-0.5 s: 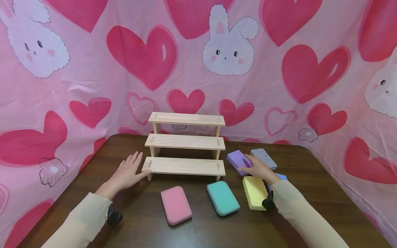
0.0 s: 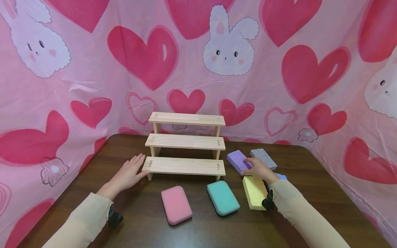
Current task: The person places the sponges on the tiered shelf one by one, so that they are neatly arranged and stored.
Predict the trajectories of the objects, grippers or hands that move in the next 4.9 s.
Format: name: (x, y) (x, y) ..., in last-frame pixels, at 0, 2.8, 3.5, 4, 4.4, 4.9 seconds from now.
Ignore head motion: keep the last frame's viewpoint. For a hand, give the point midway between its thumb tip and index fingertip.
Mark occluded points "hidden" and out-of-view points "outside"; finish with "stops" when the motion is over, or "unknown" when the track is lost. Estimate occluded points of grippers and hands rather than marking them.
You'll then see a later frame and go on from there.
purple sponge: (240, 162) (250, 131) (234, 120) (219, 119) (205, 120) (192, 120)
right hand: (243, 169) (256, 137) (239, 127) (225, 125) (211, 125) (197, 125)

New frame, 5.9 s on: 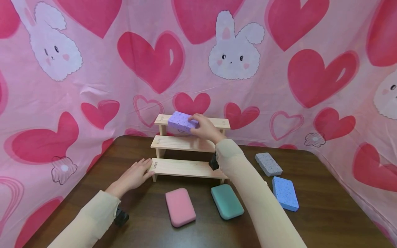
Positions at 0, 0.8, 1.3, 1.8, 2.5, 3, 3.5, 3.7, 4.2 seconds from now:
right hand: (189, 125) (189, 120) (189, 119) (189, 119) (189, 120) (196, 119) (204, 122) (207, 123) (223, 130)

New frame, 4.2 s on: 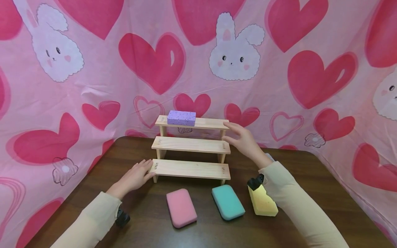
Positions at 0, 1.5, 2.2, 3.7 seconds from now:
gray sponge: (270, 158) (270, 158) (270, 158) (266, 166)
right hand: (224, 131) (267, 143) (270, 159) (269, 172)

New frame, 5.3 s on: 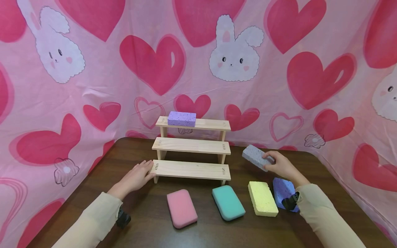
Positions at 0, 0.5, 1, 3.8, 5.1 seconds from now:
gray sponge: (257, 158) (254, 152) (247, 147) (214, 126) (212, 122)
right hand: (264, 163) (262, 158) (255, 153) (221, 130) (220, 123)

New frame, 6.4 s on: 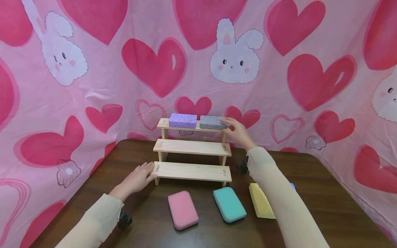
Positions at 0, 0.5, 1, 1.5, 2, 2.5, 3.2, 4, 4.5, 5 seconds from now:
right hand: (222, 125) (228, 129) (233, 140) (242, 153) (250, 169) (255, 179) (257, 190) (258, 193) stops

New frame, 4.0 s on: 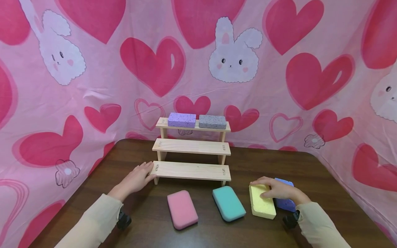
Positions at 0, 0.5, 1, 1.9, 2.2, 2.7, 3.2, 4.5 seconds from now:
yellow sponge: (262, 200) (263, 202) (262, 200) (262, 197) (261, 192) (254, 180) (237, 168) (198, 155)
right hand: (257, 192) (257, 192) (259, 191) (262, 185) (263, 180) (257, 168) (242, 157) (203, 145)

